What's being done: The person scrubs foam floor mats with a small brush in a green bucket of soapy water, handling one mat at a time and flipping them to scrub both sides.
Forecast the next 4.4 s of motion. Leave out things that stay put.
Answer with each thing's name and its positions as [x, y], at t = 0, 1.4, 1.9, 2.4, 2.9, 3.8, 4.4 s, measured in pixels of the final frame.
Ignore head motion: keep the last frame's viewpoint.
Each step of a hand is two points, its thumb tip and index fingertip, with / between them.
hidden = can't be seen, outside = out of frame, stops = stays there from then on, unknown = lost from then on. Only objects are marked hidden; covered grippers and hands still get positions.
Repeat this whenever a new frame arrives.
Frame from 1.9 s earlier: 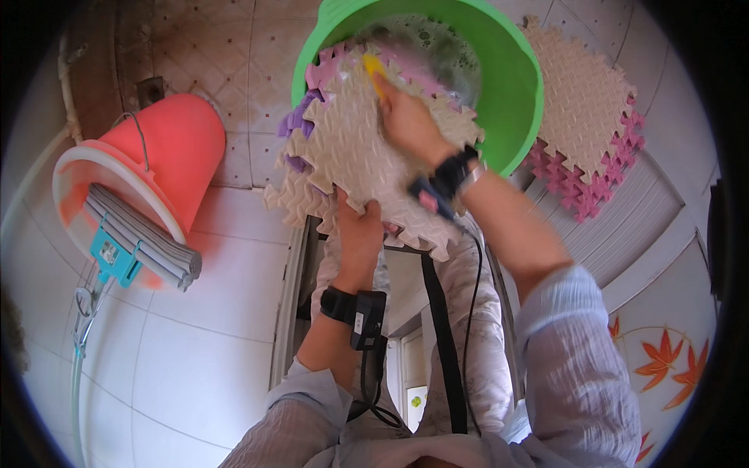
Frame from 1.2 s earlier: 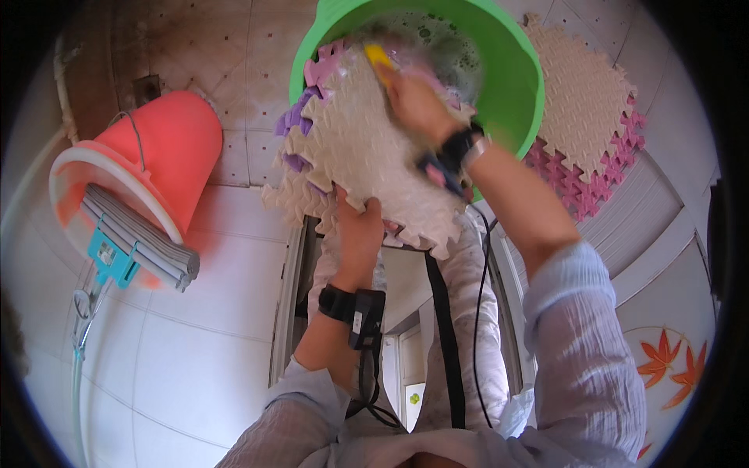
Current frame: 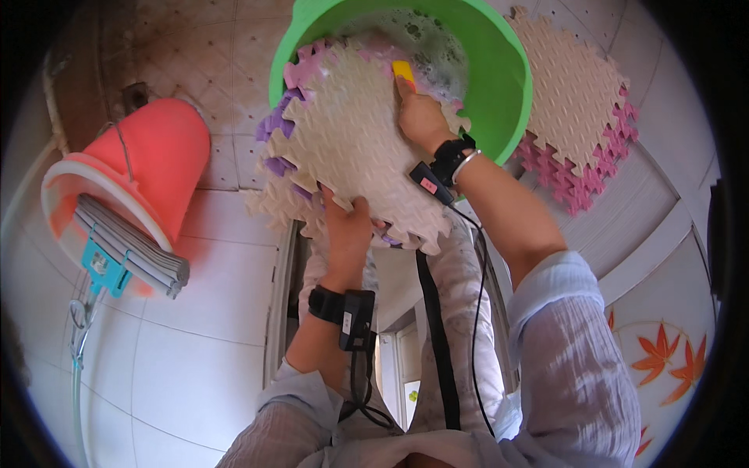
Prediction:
small yellow scrub brush: [404, 80] [434, 142] [399, 55] [355, 92] [331, 98] [332, 155] [335, 123]
left hand: [362, 201]/[345, 175] [354, 202]/[325, 174] [366, 195]/[343, 173] [356, 200]/[329, 176] [353, 198]/[322, 170] [350, 194]/[334, 169] [354, 196]/[327, 172]
right hand: [407, 104]/[404, 78] [435, 170]/[439, 156] [412, 74]/[408, 49] [369, 124]/[362, 98] [347, 136]/[342, 109] [361, 188]/[338, 167] [363, 146]/[351, 118]

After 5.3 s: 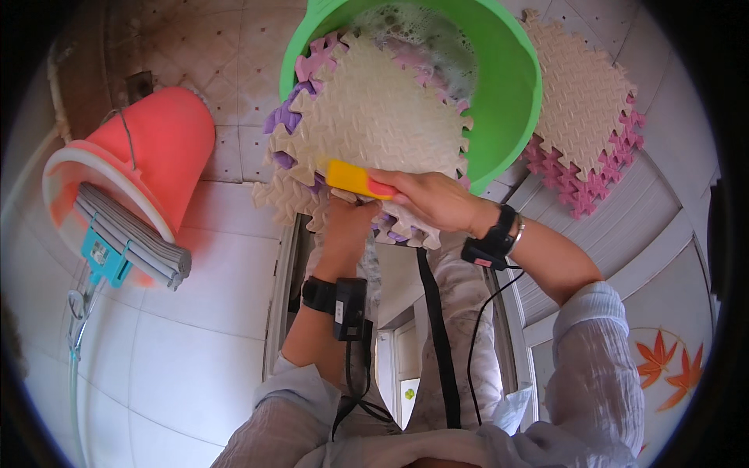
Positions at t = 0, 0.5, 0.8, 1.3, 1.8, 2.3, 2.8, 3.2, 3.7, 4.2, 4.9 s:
small yellow scrub brush: [358, 180] [434, 57] [403, 91] [422, 112] [455, 106] [453, 48] [410, 73] [478, 126] [552, 160] [440, 143] [435, 50]
beige foam puzzle mat: [377, 131] [372, 137] [368, 138] [369, 135] [381, 133] [380, 129] [377, 127] [393, 137] [491, 204] [390, 143] [383, 134]
left hand: [376, 200]/[362, 170] [375, 199]/[356, 166] [376, 198]/[361, 170] [374, 198]/[349, 163] [386, 194]/[371, 164] [382, 194]/[357, 161] [384, 189]/[357, 155] [387, 217]/[349, 164] [402, 318]/[486, 268] [312, 216]/[281, 185] [393, 190]/[375, 180]
right hand: [397, 199]/[374, 170] [440, 78]/[438, 57] [424, 114]/[419, 90] [434, 138]/[436, 124] [451, 119]/[459, 112] [456, 62]/[460, 55] [419, 95]/[424, 78] [476, 160]/[481, 147] [540, 161]/[532, 154] [453, 173]/[454, 156] [437, 64]/[438, 47]

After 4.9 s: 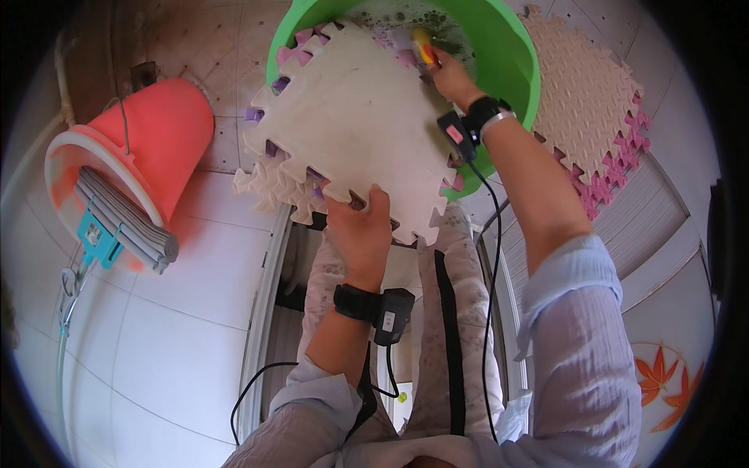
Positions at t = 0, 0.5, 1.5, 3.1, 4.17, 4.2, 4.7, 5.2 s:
small yellow scrub brush: [426, 49] [376, 59] [350, 40] [374, 105] [319, 153] [320, 147] [283, 124] [343, 53]
beige foam puzzle mat: [360, 129] [360, 126] [356, 128] [351, 126] [357, 125] [359, 123] [365, 113] [367, 124]
left hand: [372, 186]/[356, 176] [366, 186]/[339, 164] [368, 189]/[340, 160] [359, 185]/[332, 155] [358, 182]/[342, 155] [358, 181]/[343, 154] [369, 180]/[357, 158] [371, 182]/[333, 154]
right hand: [427, 62]/[429, 46] [390, 88]/[382, 59] [354, 61]/[349, 40] [396, 141]/[382, 116] [365, 187]/[330, 146] [366, 192]/[329, 151] [335, 152]/[287, 134] [356, 92]/[344, 59]

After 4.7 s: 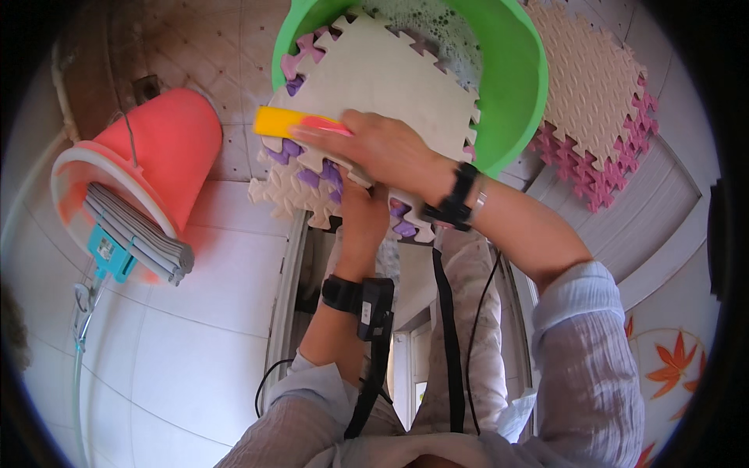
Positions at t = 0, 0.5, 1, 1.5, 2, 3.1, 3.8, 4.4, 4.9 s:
small yellow scrub brush: [297, 124] [352, 49] [437, 30] [345, 42] [347, 45] [348, 130] [321, 146] [343, 159] [362, 102]
left hand: [389, 177]/[375, 155] [391, 179]/[351, 152] [390, 179]/[344, 153] [393, 181]/[375, 161] [370, 164]/[379, 173] [368, 170]/[375, 178] [368, 170]/[376, 166] [379, 173]/[383, 161] [387, 175]/[384, 161]
right hand: [353, 149]/[303, 133] [370, 88]/[354, 55] [437, 50]/[433, 29] [358, 71]/[347, 48] [357, 68]/[349, 45] [389, 167]/[349, 136] [379, 171]/[334, 158] [393, 173]/[350, 166] [398, 135]/[374, 115]

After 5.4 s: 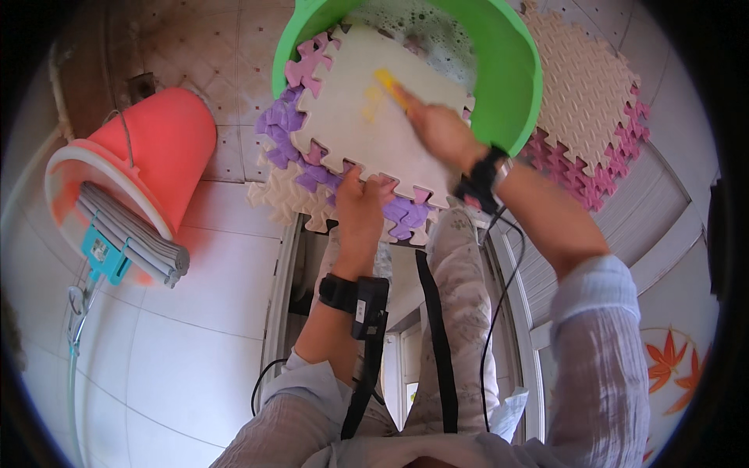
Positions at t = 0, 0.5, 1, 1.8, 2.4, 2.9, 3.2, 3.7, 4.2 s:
small yellow scrub brush: [394, 90] [395, 60] [376, 88] [441, 78] [436, 59] [420, 150] [463, 88] [451, 75] [459, 90]
left hand: [378, 176]/[368, 162] [383, 176]/[373, 163] [371, 180]/[366, 167] [386, 174]/[378, 160] [373, 178]/[365, 165] [378, 180]/[378, 168] [388, 176]/[388, 164] [393, 170]/[394, 161] [391, 172]/[387, 160]
right hand: [411, 117]/[401, 89] [417, 89]/[399, 58] [402, 120]/[380, 88] [454, 105]/[444, 79] [446, 72]/[440, 48] [445, 180]/[438, 142] [459, 112]/[468, 97] [451, 98]/[459, 75] [452, 109]/[470, 89]

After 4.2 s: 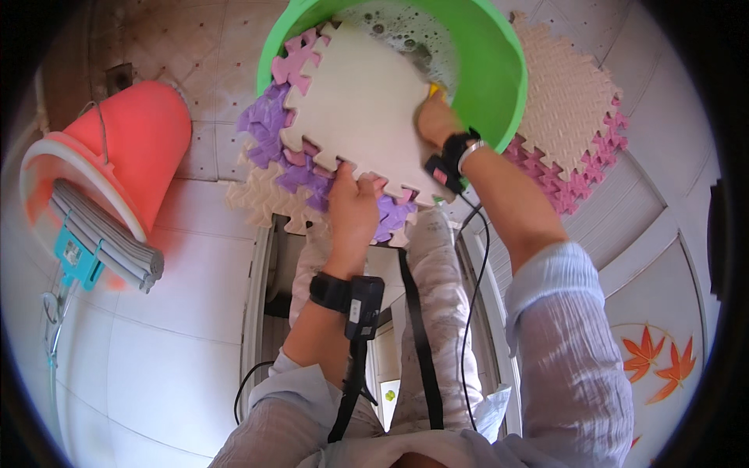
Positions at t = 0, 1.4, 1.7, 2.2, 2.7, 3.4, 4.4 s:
small yellow scrub brush: [434, 94] [330, 162] [312, 117] [364, 95] [394, 102] [418, 163] [303, 157]
left hand: [366, 175]/[361, 162] [355, 179]/[357, 163] [349, 177]/[348, 161] [353, 176]/[346, 162] [353, 180]/[348, 165] [356, 177]/[347, 163] [350, 178]/[351, 157]
right hand: [426, 113]/[444, 93] [369, 189]/[336, 154] [350, 170]/[324, 126] [381, 129]/[374, 93] [406, 134]/[403, 100] [432, 206]/[432, 164] [356, 184]/[308, 157]

